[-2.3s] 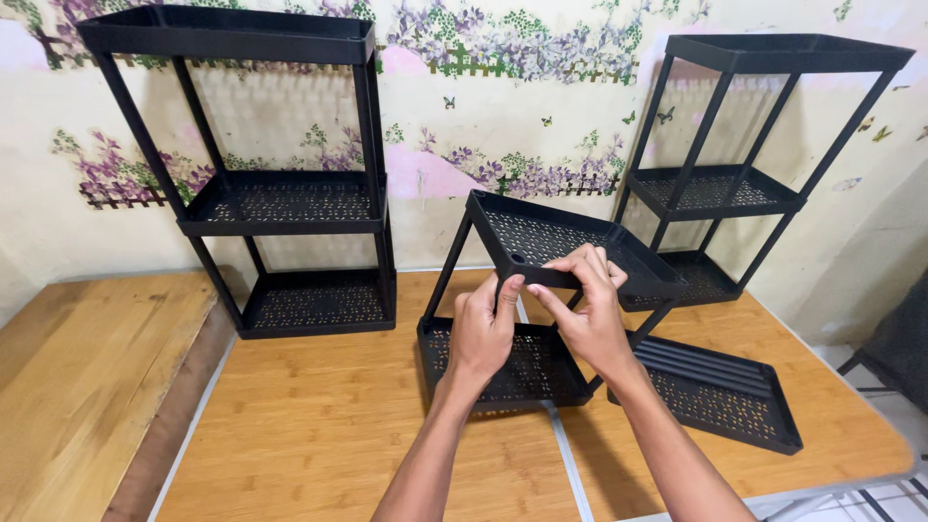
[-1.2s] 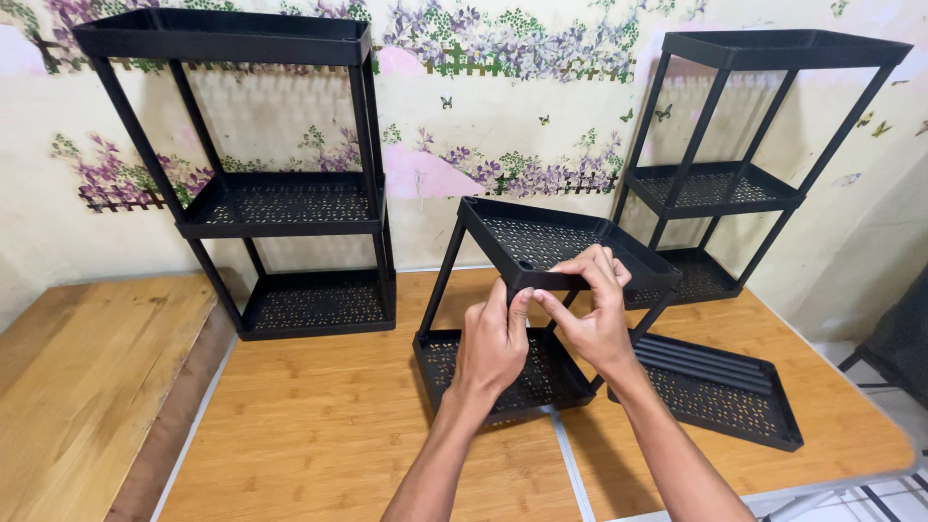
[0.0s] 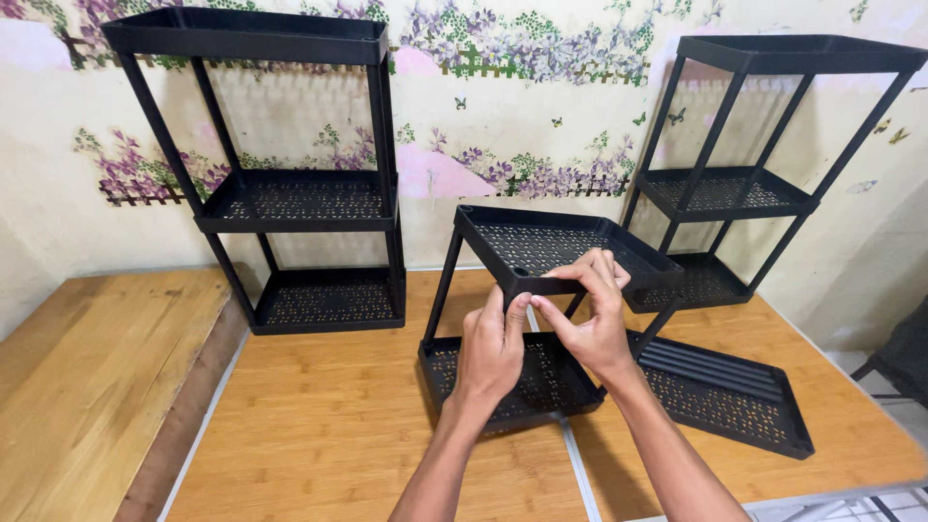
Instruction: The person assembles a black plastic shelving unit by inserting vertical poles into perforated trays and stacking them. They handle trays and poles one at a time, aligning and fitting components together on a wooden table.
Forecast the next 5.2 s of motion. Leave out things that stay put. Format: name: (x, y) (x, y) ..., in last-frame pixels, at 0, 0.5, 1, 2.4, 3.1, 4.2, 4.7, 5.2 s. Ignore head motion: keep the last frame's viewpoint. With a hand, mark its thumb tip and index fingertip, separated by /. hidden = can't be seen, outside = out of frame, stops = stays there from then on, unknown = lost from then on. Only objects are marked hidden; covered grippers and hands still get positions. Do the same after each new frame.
black perforated tray: (560, 252) (553, 251) (544, 252) (523, 251) (541, 243) (548, 240) (541, 238) (541, 246)
black tray with four upright poles: (522, 380) (514, 375) (507, 367) (518, 364) (511, 376) (505, 385) (499, 388) (509, 388)
left hand: (524, 291)/(523, 286) (516, 294)/(519, 297) (502, 301)/(497, 325) (456, 295)/(484, 313) (496, 293)/(502, 293) (506, 285)/(499, 299) (502, 289)/(492, 310) (478, 292)/(481, 308)
right hand: (532, 301)/(548, 281) (523, 304)/(539, 286) (521, 308)/(536, 290) (560, 319)/(554, 306) (513, 302)/(522, 278) (524, 297)/(535, 281) (529, 293)/(548, 281) (528, 311)/(544, 295)

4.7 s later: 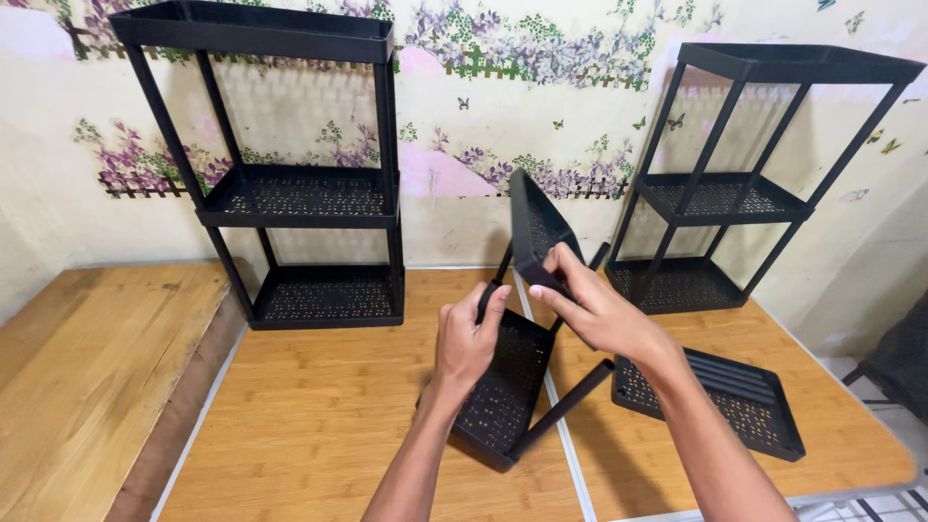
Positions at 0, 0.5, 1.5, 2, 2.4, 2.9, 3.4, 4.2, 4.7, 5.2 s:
black perforated tray: (545, 236) (545, 245) (499, 230) (541, 202) (622, 264) (691, 294) (740, 325) (697, 380) stops
black tray with four upright poles: (497, 386) (507, 386) (503, 358) stops
left hand: (505, 287)/(494, 308) (481, 289)/(484, 305) (460, 277)/(432, 251) (495, 258)/(475, 215) (528, 254)/(534, 233) (616, 213)/(583, 191) (655, 279)/(649, 229) (620, 338)/(620, 320) stops
right hand: (533, 291)/(552, 280) (531, 309)/(548, 294) (530, 316)/(532, 293) (536, 316)/(529, 297) (699, 253)/(718, 212) (799, 277)/(826, 235) (844, 336)/(852, 315) (780, 382)/(778, 374) (773, 372)/(766, 360) (781, 375)/(774, 362)

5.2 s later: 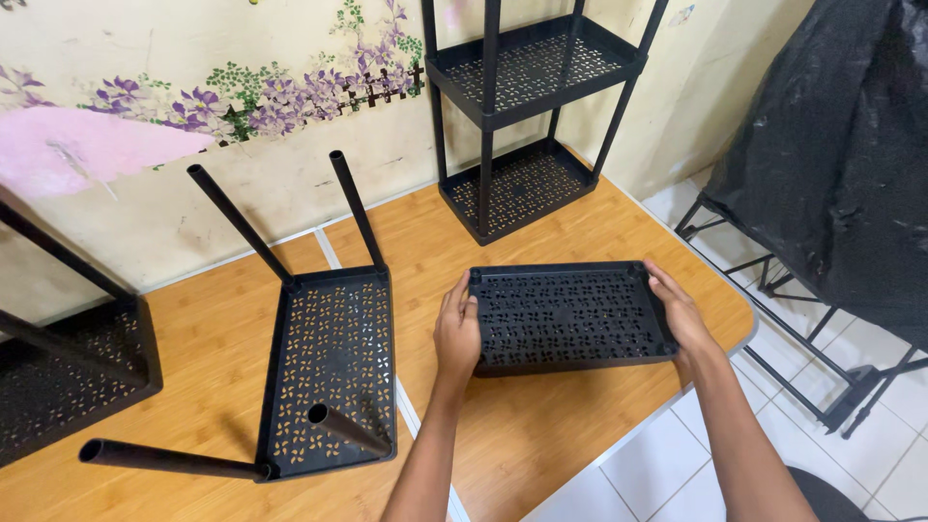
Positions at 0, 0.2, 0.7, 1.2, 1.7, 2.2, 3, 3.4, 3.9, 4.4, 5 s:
black tray with four upright poles: (334, 370) (334, 370) (334, 370) (334, 370) (334, 370) (334, 370) (339, 361) (347, 354) (358, 349) (361, 342) (362, 338)
left hand: (469, 300)/(466, 276) (472, 295)/(464, 271) (475, 298)/(467, 274) (472, 294)/(465, 272) (489, 315)/(474, 280) (365, 328)/(370, 263) (88, 424)/(153, 399) (53, 485)/(124, 468) (99, 512)/(146, 478) outside/(238, 477) (264, 504)/(266, 489)
right hand: (653, 280)/(644, 262) (648, 279)/(639, 264) (654, 280)/(644, 261) (649, 278)/(644, 260) (589, 312)/(605, 272) (409, 376)/(399, 320) (339, 405)/(316, 373) (364, 415)/(370, 423) (382, 434)/(384, 431) (346, 501)/(372, 412) (347, 497)/(374, 410)

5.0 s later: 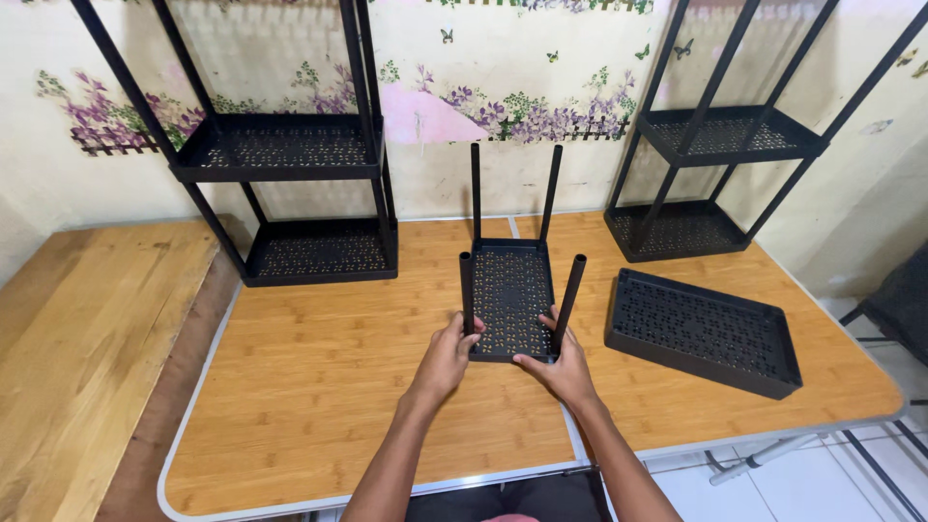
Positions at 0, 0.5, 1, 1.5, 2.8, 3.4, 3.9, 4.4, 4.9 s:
left hand: (474, 334)/(477, 327) (480, 323)/(481, 304) (475, 308)/(476, 305) (483, 293)/(479, 278) (475, 331)/(478, 322) (478, 333)/(475, 328) (482, 331)/(476, 321) stops

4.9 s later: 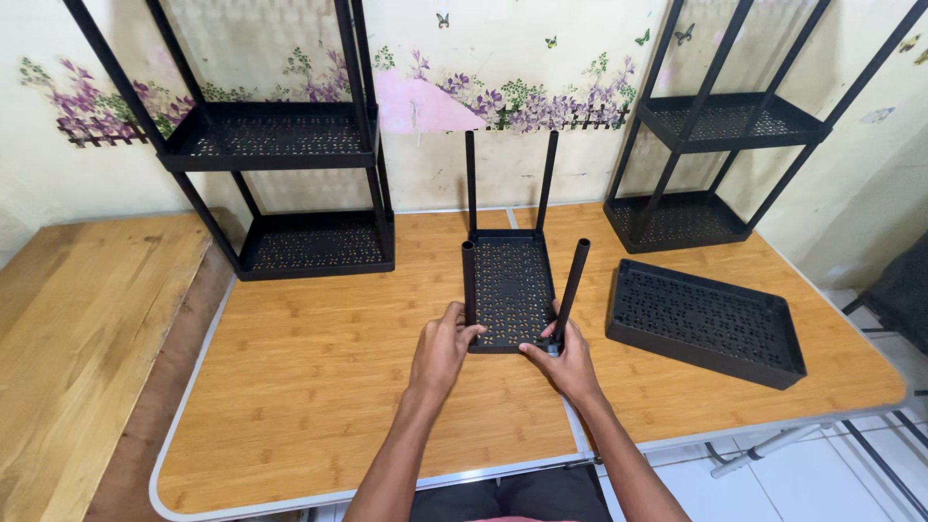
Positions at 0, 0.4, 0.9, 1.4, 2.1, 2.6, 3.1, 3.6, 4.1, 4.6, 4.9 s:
black tray with four upright poles: (512, 291) (513, 292) (513, 292) (512, 290) (516, 289) (517, 288) (518, 284) (518, 270) (515, 252) stops
left hand: (479, 325)/(471, 314) (474, 324)/(476, 311) (477, 326)/(480, 312) (471, 330)/(485, 307) (474, 326)/(478, 315) (477, 326)/(481, 313) (484, 322)/(486, 309) (489, 309)/(484, 296) (490, 285)/(493, 276) (480, 281)/(482, 262) (485, 286)/(480, 273)
right hand: (520, 348)/(558, 301) (520, 347)/(558, 300) (521, 349)/(552, 307) (521, 347)/(557, 303) (523, 344)/(562, 301) (526, 341)/(552, 314) (529, 336)/(558, 308) (539, 314)/(556, 297) (552, 292)/(554, 278) (529, 301)/(557, 270) (528, 303)/(553, 276)

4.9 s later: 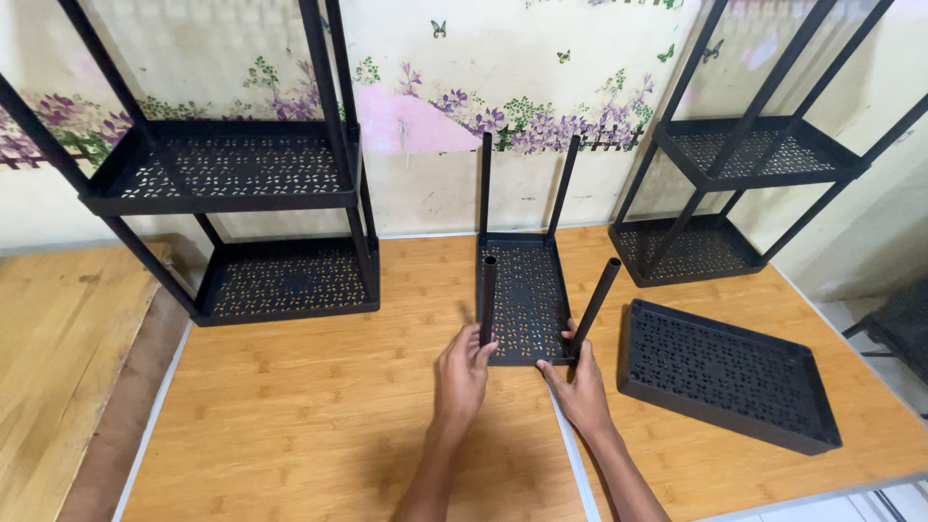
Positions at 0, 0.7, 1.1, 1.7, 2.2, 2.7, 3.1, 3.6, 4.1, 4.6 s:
left hand: (490, 343)/(484, 327) (487, 345)/(487, 326) (491, 342)/(481, 330) (498, 347)/(495, 324) (500, 347)/(502, 330) (496, 354)/(497, 339) (495, 356)/(497, 341) (504, 363)/(484, 350) (495, 318)/(490, 287) (502, 297)/(502, 262)
right hand: (539, 361)/(567, 329) (540, 360)/(571, 321) (544, 355)/(567, 329) (549, 357)/(574, 330) (548, 360)/(570, 335) (547, 360)/(570, 334) (546, 362)/(566, 334) (546, 361)/(566, 335) (562, 338)/(598, 317) (607, 274)/(615, 246)

